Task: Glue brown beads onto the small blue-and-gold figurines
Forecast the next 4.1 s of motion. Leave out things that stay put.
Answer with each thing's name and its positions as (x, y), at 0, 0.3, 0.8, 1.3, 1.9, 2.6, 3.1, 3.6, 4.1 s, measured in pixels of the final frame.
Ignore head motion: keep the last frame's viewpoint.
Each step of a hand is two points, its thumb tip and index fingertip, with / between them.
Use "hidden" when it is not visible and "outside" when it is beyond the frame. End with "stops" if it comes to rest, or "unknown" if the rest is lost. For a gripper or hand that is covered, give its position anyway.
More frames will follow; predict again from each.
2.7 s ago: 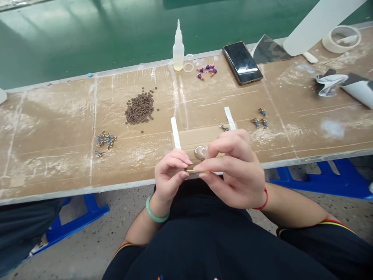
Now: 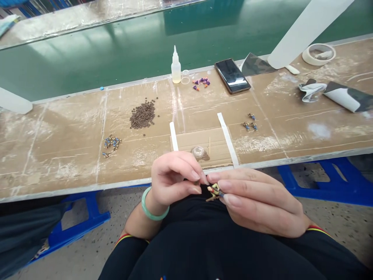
blue-and-gold figurine: (216, 192) (209, 193) (208, 198) (212, 211) (215, 217) (223, 218) (228, 222) (226, 214) (226, 218)
small brown bead: (206, 185) (201, 188) (197, 190) hidden hidden hidden hidden hidden hidden
left hand: (203, 192)/(199, 186) (203, 192)/(196, 188) (205, 201)/(199, 194) (213, 219)/(200, 203) (215, 223)/(201, 210) (220, 226)/(209, 208) (225, 225)/(211, 209) (213, 211)/(209, 201) (215, 216)/(203, 205)
right hand: (219, 205)/(219, 214) (216, 201)/(211, 212) (214, 205)/(212, 220) unknown

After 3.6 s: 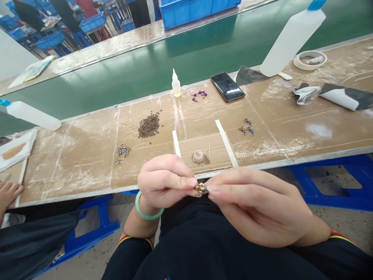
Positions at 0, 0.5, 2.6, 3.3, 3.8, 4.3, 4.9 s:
blue-and-gold figurine: (201, 189) (201, 192) (205, 188) (198, 177) (206, 173) (204, 175) (198, 169)
left hand: (201, 196)/(198, 189) (202, 200)/(194, 193) (198, 210)/(201, 183) (197, 176)/(195, 170) (207, 173)/(206, 177) (207, 178)/(205, 178) (205, 175)/(200, 174)

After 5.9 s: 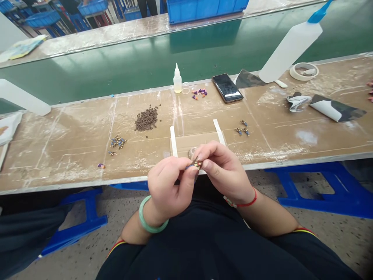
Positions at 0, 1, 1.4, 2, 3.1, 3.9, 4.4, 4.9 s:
blue-and-gold figurine: (196, 164) (200, 171) (196, 174) (197, 172) (197, 163) (201, 163) (202, 168) (205, 169)
left hand: (193, 166)/(194, 170) (200, 175)/(196, 178) (198, 176)/(195, 181) (194, 165)/(189, 183) (198, 151)/(195, 165) (205, 159)/(191, 179) (210, 164)/(191, 182) (213, 165)/(192, 185)
right hand: (202, 165)/(201, 164) (198, 171)/(202, 178) (202, 171)/(201, 174) (197, 171)/(198, 174) (187, 172)/(190, 156) (192, 174)/(194, 156) (196, 181)/(195, 161) (197, 181)/(196, 163)

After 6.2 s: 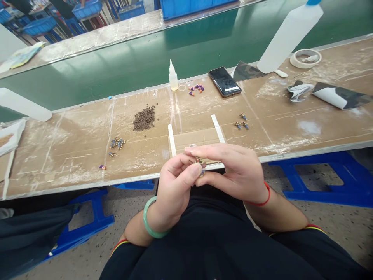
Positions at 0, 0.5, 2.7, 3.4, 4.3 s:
blue-and-gold figurine: (200, 166) (200, 166) (215, 154) (219, 156) (222, 171)
left hand: (208, 164)/(195, 173) (205, 162)/(198, 175) (214, 151)/(201, 151) (216, 157)/(210, 171) (219, 171)/(215, 188)
right hand: (191, 178)/(189, 157) (188, 181)/(188, 156) (241, 160)/(207, 152) (226, 149)/(205, 152) (228, 167)/(193, 152)

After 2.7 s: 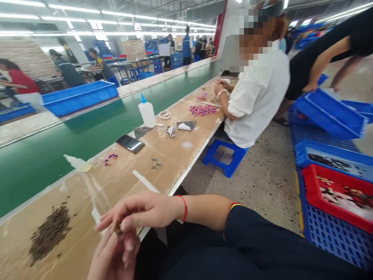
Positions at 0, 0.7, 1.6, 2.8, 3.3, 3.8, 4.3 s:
blue-and-gold figurine: (119, 231) (117, 234) (121, 249) (116, 258) (115, 259) (113, 265) (120, 265)
left hand: (118, 229)/(119, 230) (112, 240)/(124, 250) (118, 252)/(128, 269) (119, 260)/outside (116, 261)/outside (116, 269)/outside (119, 274)/outside
right hand: (117, 235)/(111, 236) (110, 231)/(105, 241) (117, 245)/(92, 254) (115, 253)/(81, 268) (111, 246)/(84, 268) (109, 250)/(80, 276) (121, 241)/(112, 248)

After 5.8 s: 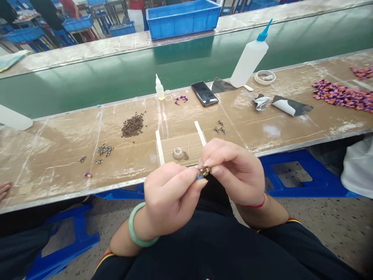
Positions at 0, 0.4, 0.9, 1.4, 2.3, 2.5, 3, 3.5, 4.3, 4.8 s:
blue-and-gold figurine: (203, 173) (190, 175) (188, 178) (189, 174) (187, 166) (184, 159) (178, 161) (180, 161) (186, 168) (183, 165)
small brown bead: hidden (192, 176) (190, 178) (192, 175) (189, 166) hidden hidden hidden hidden (188, 156)
left hand: (200, 178)/(203, 180) (191, 174)/(195, 178) (189, 175)/(194, 179) (194, 177)/(194, 166) (191, 167)/(194, 166) (188, 166)/(188, 175) (184, 162)/(173, 183) (187, 162)/(174, 185) (193, 174)/(174, 190) (186, 170)/(182, 181)
right hand: (209, 169)/(206, 174) (191, 181)/(187, 175) (188, 181)/(188, 181) (191, 170)/(190, 173) (189, 162)/(189, 163) (186, 157)/(190, 162) (180, 161)/(185, 169) (180, 162)/(187, 169) (191, 159)/(198, 169) (191, 158)/(187, 165)

